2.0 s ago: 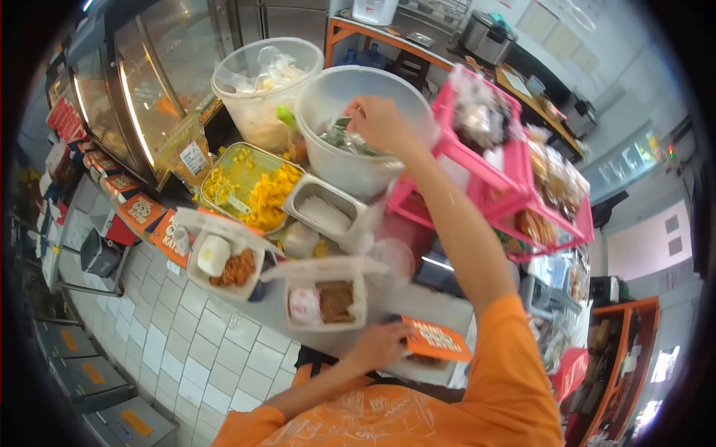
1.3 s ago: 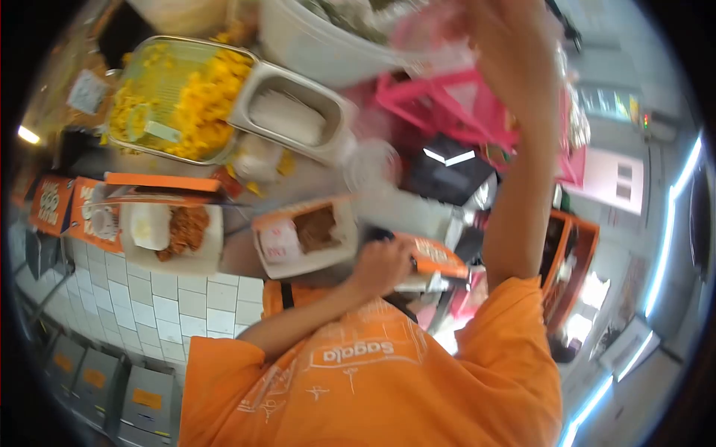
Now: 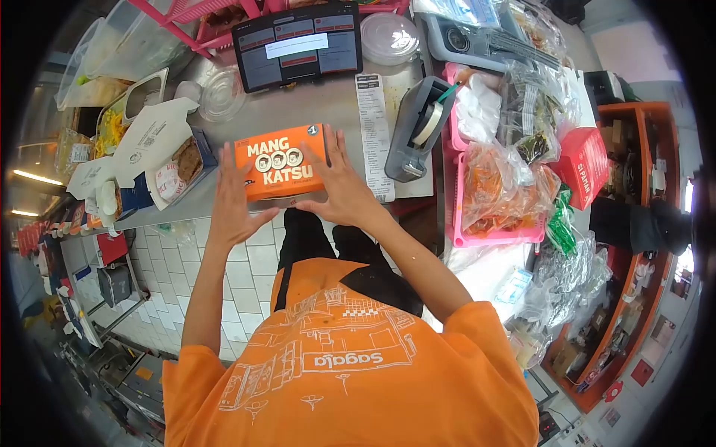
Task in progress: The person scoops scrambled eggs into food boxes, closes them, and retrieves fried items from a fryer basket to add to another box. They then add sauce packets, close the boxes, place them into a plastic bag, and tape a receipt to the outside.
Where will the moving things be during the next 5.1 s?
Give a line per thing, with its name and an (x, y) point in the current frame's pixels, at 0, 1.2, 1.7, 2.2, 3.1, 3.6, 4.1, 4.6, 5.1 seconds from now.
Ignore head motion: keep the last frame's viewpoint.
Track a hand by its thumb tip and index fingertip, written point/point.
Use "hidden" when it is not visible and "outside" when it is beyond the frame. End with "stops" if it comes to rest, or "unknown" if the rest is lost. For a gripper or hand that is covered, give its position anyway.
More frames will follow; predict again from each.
orange Mang Katsu box: (282, 164) (291, 155) (286, 153) stops
strip of clear tape: hidden (415, 182) (291, 175) (291, 187) hidden hidden hidden hidden hidden
left hand: (269, 195)/(258, 155) (298, 184)/(288, 147) (289, 184)/(283, 145) (291, 181)/(285, 143) (275, 172)/(271, 151) (303, 356)/(307, 356) (264, 351)/(269, 350) (267, 302)/(258, 303) (218, 298)/(217, 296)
right hand: (311, 184)/(304, 143) (409, 185)/(405, 191) (288, 172)/(294, 187) (291, 187)/(292, 194) (290, 215)/(313, 219) (192, 294)/(193, 287) (230, 266)/(234, 264) (278, 230)/(282, 226) (224, 268)/(228, 264)

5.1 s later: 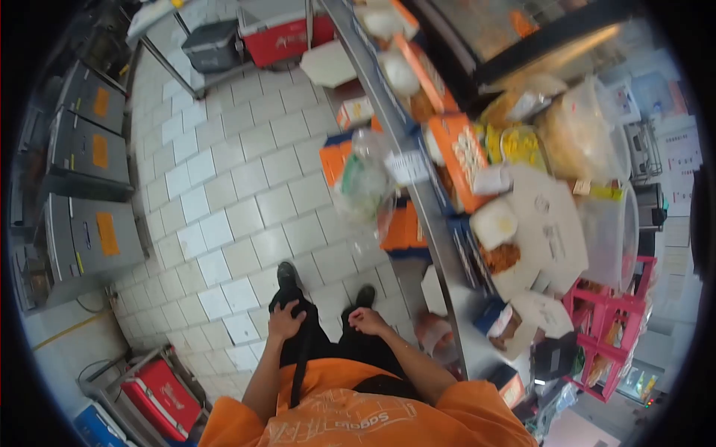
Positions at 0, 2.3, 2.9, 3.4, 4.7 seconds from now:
small white 'joy in every bite' box: hidden (181, 177) (102, 313) (79, 327) hidden
left hand: (308, 318)/(298, 302) (192, 184)/(185, 164) (107, 332)/(105, 325) (82, 342)/(85, 335) unknown
right hand: (349, 317)/(351, 315) (217, 179)/(222, 185) (77, 249)/(96, 263) (25, 241)/(33, 253) (28, 271)/(27, 271)

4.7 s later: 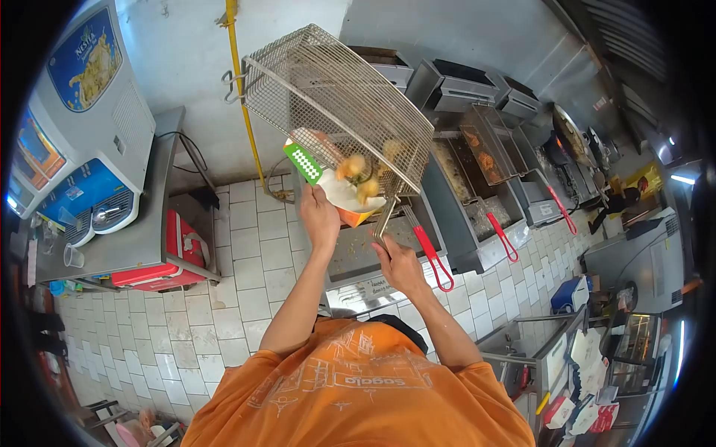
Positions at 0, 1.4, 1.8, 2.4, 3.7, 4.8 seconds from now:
small white 'joy in every bite' box: (336, 181) (269, 445) outside hidden hidden hidden
wire fryer basket with red handle: (336, 117) (357, 172) hidden hidden hidden hidden
fried food pieces: (362, 175) (286, 419) outside outside hidden hidden
left hand: (315, 186)/(322, 184) outside outside unknown
right hand: (377, 247)/(377, 235) (380, 183)/(366, 183) outside unknown

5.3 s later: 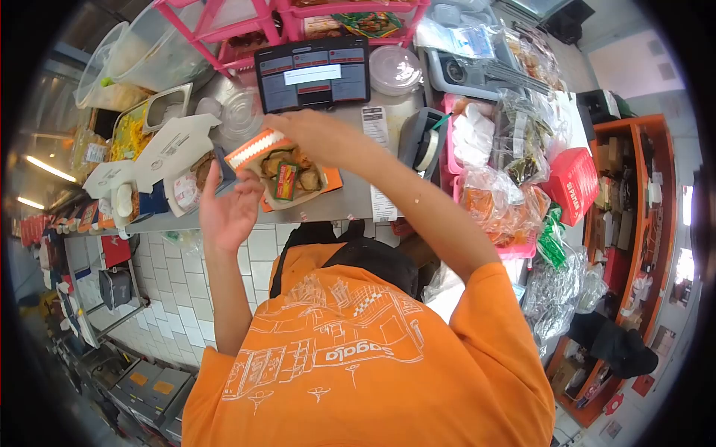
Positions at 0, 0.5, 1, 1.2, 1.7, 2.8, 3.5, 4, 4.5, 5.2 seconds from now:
orange Mang Katsu box: (319, 181) (319, 181) (319, 181) (319, 181) (319, 181) (319, 181) (319, 181) (319, 181) (319, 181) (292, 178)
small white 'joy in every bite' box: (282, 170) (282, 156) (294, 158) (292, 167) (284, 180) (286, 189) (296, 185) (295, 186) (287, 180) (274, 130)
strip of clear tape: hidden hidden hidden hidden hidden hidden hidden (418, 197) (292, 206) hidden
left hand: (220, 166)/(248, 166) (252, 169)/(258, 188) (276, 178)/(278, 185) (280, 188)/(279, 184) (277, 196)/(263, 183) (282, 182)/(267, 166) (301, 215)/(296, 184) (301, 216)/(296, 187) (291, 216)/(286, 181) (268, 151)/(267, 124)
right hand: (298, 149)/(275, 130) (316, 155)/(299, 146) (318, 152)/(330, 171) (316, 182)/(332, 166) (306, 218)/(285, 149) (307, 212)/(278, 158) (425, 187)/(433, 191) (408, 204)/(402, 213) (288, 207)/(297, 220) (299, 187)/(317, 149)

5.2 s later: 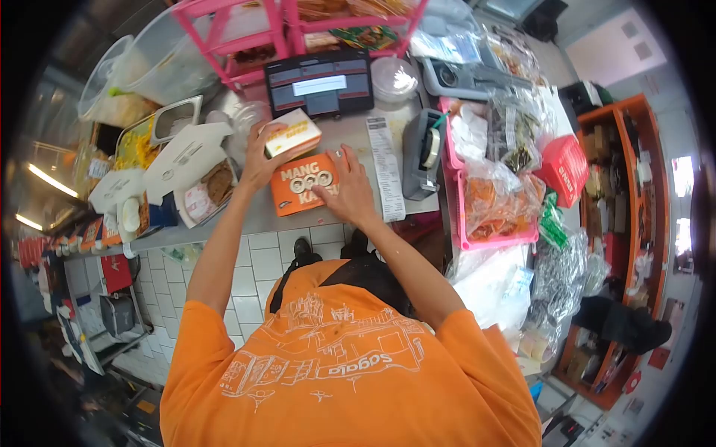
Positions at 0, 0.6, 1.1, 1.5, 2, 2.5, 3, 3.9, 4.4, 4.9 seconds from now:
orange Mang Katsu box: (305, 183) (311, 192) (308, 206) (273, 171) (293, 169) stops
small white 'joy in every bite' box: (291, 134) (303, 136) (292, 140) (301, 165) stops
open katsu box with wrapped rice: (201, 186) (201, 186) (201, 186) (201, 186) (201, 186) (201, 186) (201, 186) (201, 186) (209, 209) (210, 204)
green pen: (440, 120) (440, 120) (440, 120) (440, 120) (489, 117) (388, 175) (446, 109) (430, 118) stops
left hand: (286, 154)/(284, 128) (293, 187)/(276, 174) (313, 229)/(299, 188) (297, 197)/(272, 164) (386, 193)/(381, 159) (384, 198)/(378, 159) (387, 204)/(379, 160) (191, 236)/(190, 234) (184, 224)/(186, 216) (187, 214)/(184, 203)
right hand: (318, 187)/(334, 150) (332, 215)/(332, 161) (300, 150)/(295, 115) (331, 177)/(316, 136) (459, 125)/(456, 123) (390, 187)/(389, 180) (450, 106)/(451, 104) (253, 242)/(242, 219) (237, 199)/(246, 186) (132, 77)/(135, 77)

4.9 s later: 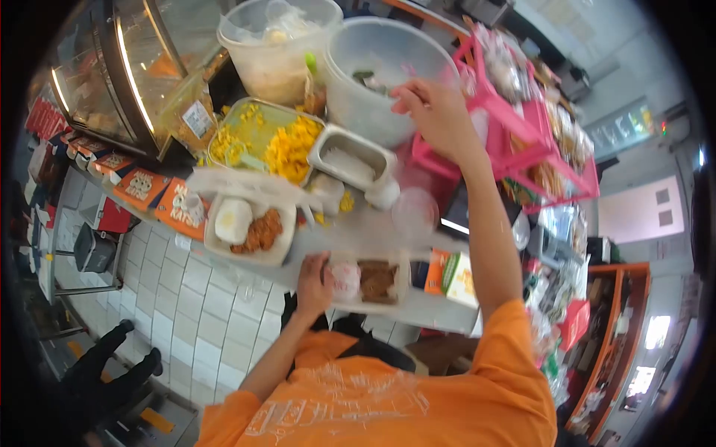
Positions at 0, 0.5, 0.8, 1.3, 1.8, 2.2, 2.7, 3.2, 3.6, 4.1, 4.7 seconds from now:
orange Mang Katsu box: (434, 273) (434, 273) (434, 273) (436, 269) (396, 230) stops
small white 'joy in every bite' box: (462, 279) (462, 279) (462, 279) (469, 280) (405, 234) stops
open katsu box with wrapped rice: (365, 277) (358, 275) (364, 275) (367, 278) (389, 292) (422, 300) (422, 300) (418, 305) (413, 305) (421, 300) (421, 300)
green pen: (533, 278) (533, 278) (533, 278) (533, 278) (533, 278) (533, 278) (533, 278) (533, 277) (534, 277) (535, 277) (484, 327)
clear packet of seaweed: hidden (388, 77) (466, 313) (386, 279) (404, 297) (440, 307) (440, 307) (435, 304) (431, 304) (438, 301) (438, 301)
small bag of brown sauce: hidden hidden hidden hidden hidden hidden hidden (582, 150) (507, 313) (423, 294) (423, 294)
left hand: (328, 270)/(327, 256) (331, 265)/(331, 249) (331, 262)/(332, 250) (323, 269)/(323, 259) (348, 287)/(343, 279) (411, 294)/(400, 281) (373, 322)/(369, 317) (394, 296)/(387, 292) (390, 296)/(384, 292) (478, 339)/(485, 327) (477, 330)/(487, 307)
right hand: (409, 100)/(401, 98) (387, 64)/(391, 65) (418, 217)/(410, 230) (468, 299)/(484, 289) (449, 277)/(451, 263) (483, 304)/(508, 295) (499, 346)/(497, 340) (579, 162)/(586, 166) (537, 294)/(529, 300) (534, 282)/(542, 278) (489, 334)/(490, 330)

